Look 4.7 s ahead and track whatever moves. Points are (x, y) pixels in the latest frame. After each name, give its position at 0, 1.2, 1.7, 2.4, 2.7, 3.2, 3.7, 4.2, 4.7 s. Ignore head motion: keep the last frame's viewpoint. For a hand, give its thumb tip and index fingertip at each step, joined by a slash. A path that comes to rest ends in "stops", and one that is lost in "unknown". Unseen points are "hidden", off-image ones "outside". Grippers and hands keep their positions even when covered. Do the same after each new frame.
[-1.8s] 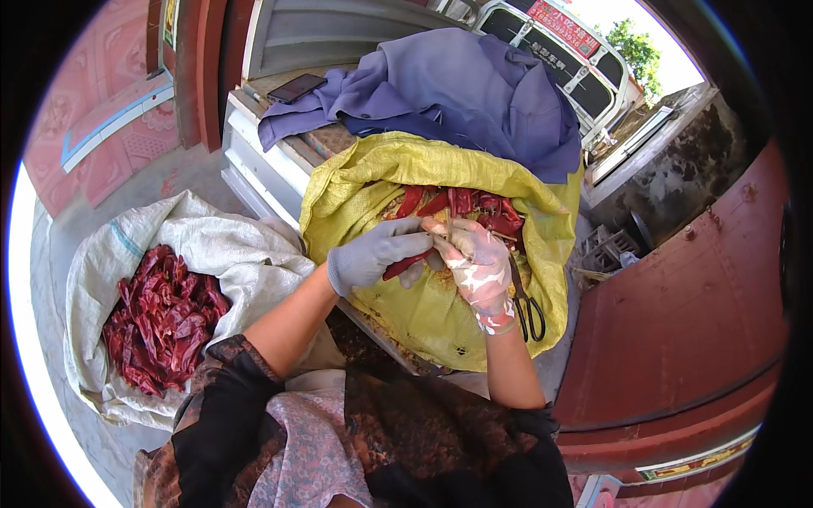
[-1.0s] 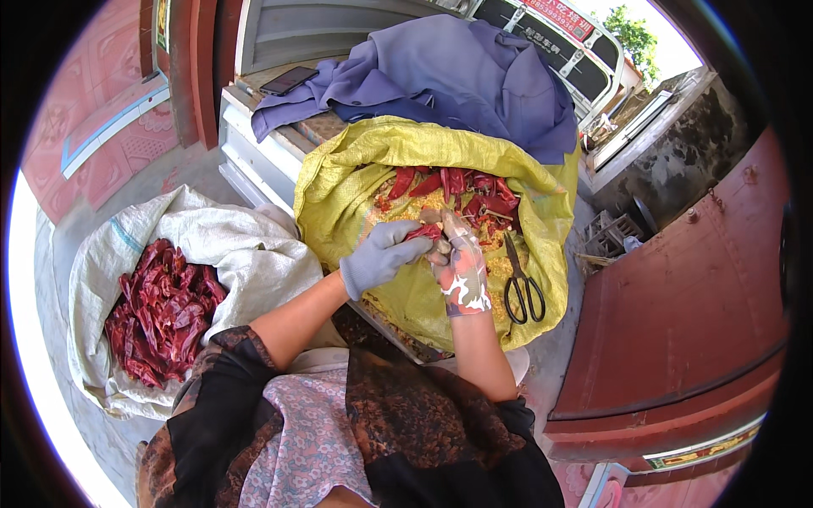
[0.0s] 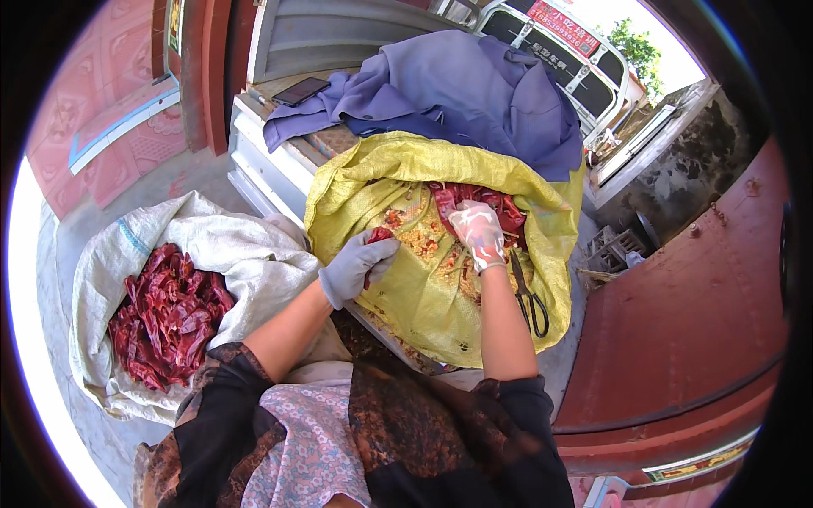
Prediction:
black-handled scissors: (523, 292) (523, 292) (523, 292) (523, 292) (523, 292) (523, 292) (523, 292) (524, 293) (546, 313)
bunch of dried red chilies: (377, 241) (417, 267) (423, 278) (384, 253) (415, 256) (418, 266) (417, 266) (410, 262) (408, 255)
left hand: (395, 243)/(393, 250) (441, 283)/(432, 285) (437, 287)/(435, 286) (405, 253)/(411, 260) (435, 260)/(442, 258) (433, 281)/(439, 261) (434, 279)/(437, 264) (431, 278)/(437, 264) (422, 272)/(430, 258)
right hand: (447, 209)/(458, 204) (432, 255)/(431, 255) (460, 244)/(441, 247) (468, 237)/(472, 245) (427, 285)/(436, 286) (448, 262)/(448, 248) (466, 276)/(459, 283) (527, 308)/(538, 293) (544, 335)/(549, 329)

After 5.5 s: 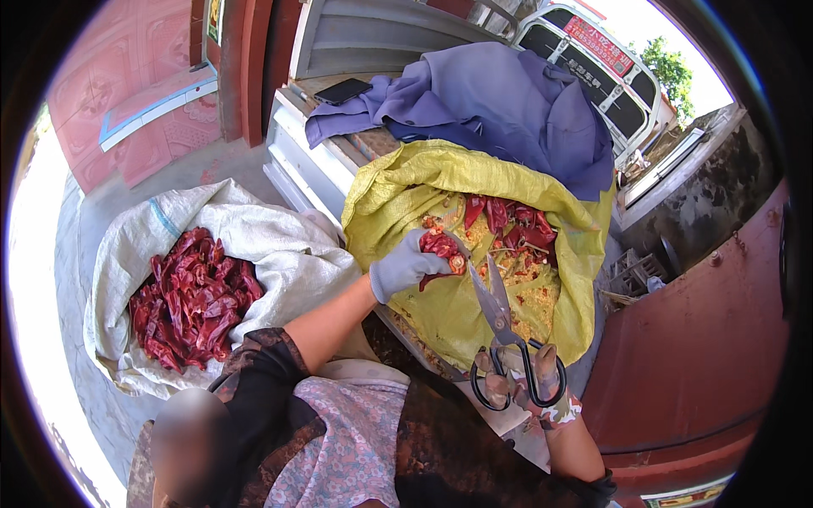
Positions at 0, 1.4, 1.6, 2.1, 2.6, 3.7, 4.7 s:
black-handled scissors: (506, 335) (487, 326) (485, 322) (468, 307) (471, 312) (511, 304) (516, 332)
bunch of dried red chilies: (440, 250) (439, 247) (431, 243) (430, 240) (440, 240) (446, 253) (437, 275)
left hand: (452, 270)/(463, 259) (448, 265)/(456, 261) (444, 257)/(453, 253) (435, 244)/(445, 248) (440, 247)/(441, 253) (445, 256)/(439, 268) (446, 274)/(434, 292)
right hand: (543, 343)/(488, 353) (539, 321)/(503, 363) (537, 316)/(502, 357) (520, 315)/(457, 332) (519, 325)/(445, 339) (474, 341)/(514, 301) (485, 349)/(512, 346)

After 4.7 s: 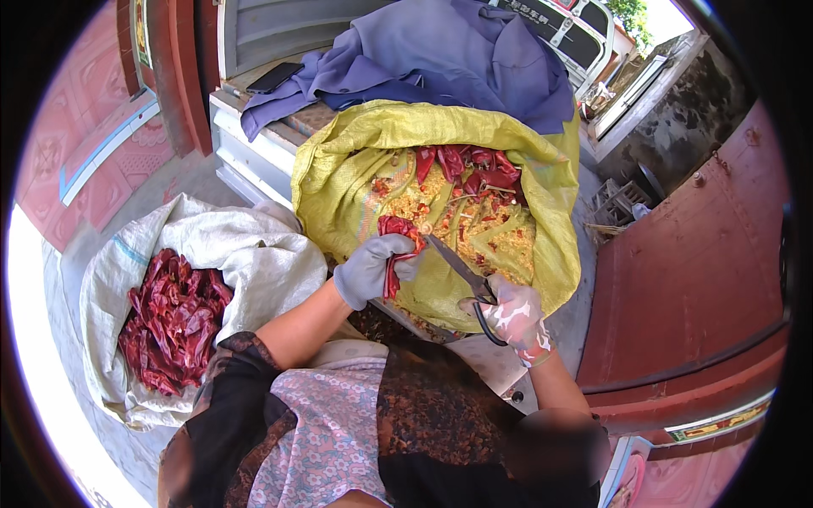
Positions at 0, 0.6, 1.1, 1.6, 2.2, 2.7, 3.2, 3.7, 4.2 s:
black-handled scissors: (479, 286) (505, 244) stops
bunch of dried red chilies: (396, 239) (385, 240) (366, 226) (378, 223) (388, 235) (380, 224) (397, 227) (399, 240) (405, 236)
left hand: (405, 236)/(398, 257) (397, 246)/(410, 246) (371, 226)/(388, 218) (395, 220)/(411, 210) (398, 242)/(410, 209) (382, 224)/(398, 208) (409, 241)/(407, 215) (414, 256)/(431, 227) (428, 262)/(428, 244)
right hand: (465, 306)/(495, 299) (515, 259)/(531, 252) (429, 164)/(440, 168) (406, 243)/(422, 253) (446, 178)/(460, 168) (454, 204)/(454, 204) (433, 229)/(438, 217) (433, 235)/(425, 223) (441, 215)/(433, 218)

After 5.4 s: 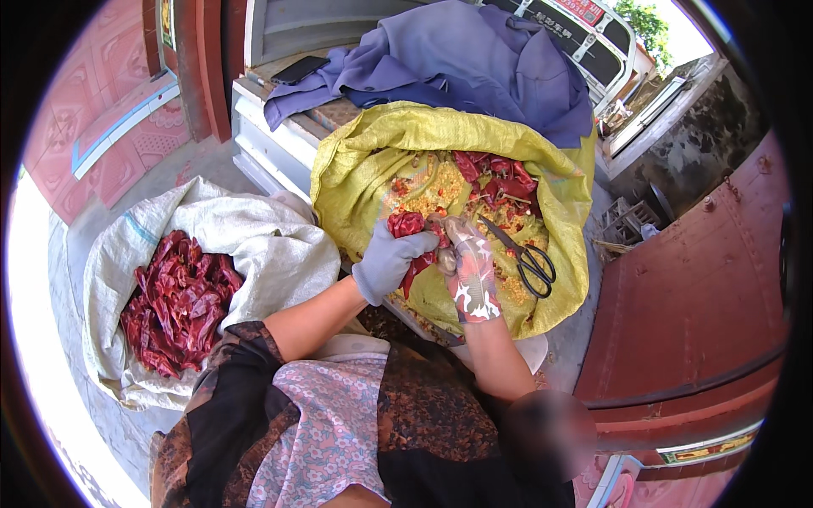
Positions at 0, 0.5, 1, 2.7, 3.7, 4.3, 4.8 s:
small bunch of dried red chilies: hidden hidden hidden hidden (450, 214) (437, 231) (416, 242)
left hand: (436, 238)/(438, 233) (428, 233)/(431, 236) (423, 237)/(421, 252) (216, 295)/(187, 263) (338, 247)/(332, 176) (443, 253)/(452, 217) (439, 248)/(439, 254)
right hand: (450, 220)/(442, 219) (449, 220)/(437, 216) (431, 222)/(427, 219) (481, 169)/(487, 162) (457, 222)/(459, 202) (437, 247)/(448, 214) (489, 212)/(502, 207)

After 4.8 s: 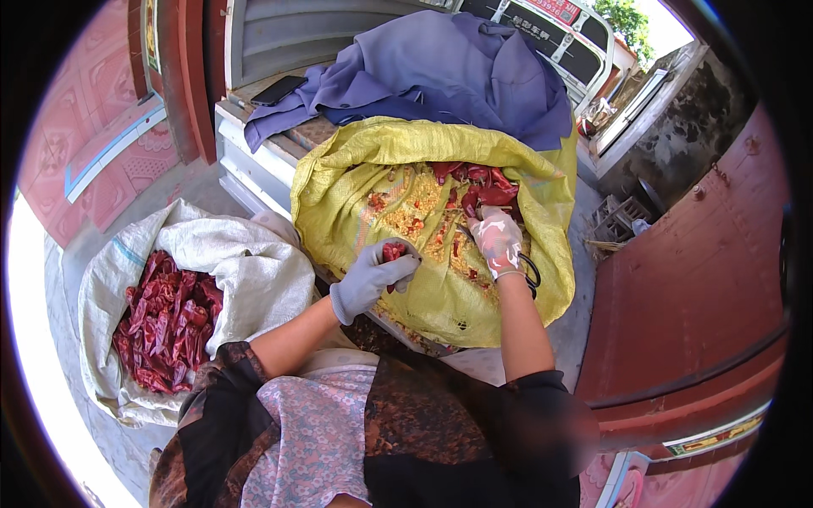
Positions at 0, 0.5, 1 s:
small bunch of dried red chilies: (393, 255) (397, 252) (411, 244)
left hand: (415, 260)/(417, 266) (411, 222)/(426, 232) (424, 257)/(432, 236)
right hand: (470, 220)/(483, 214) (441, 266)/(446, 264) (438, 262)/(443, 253)

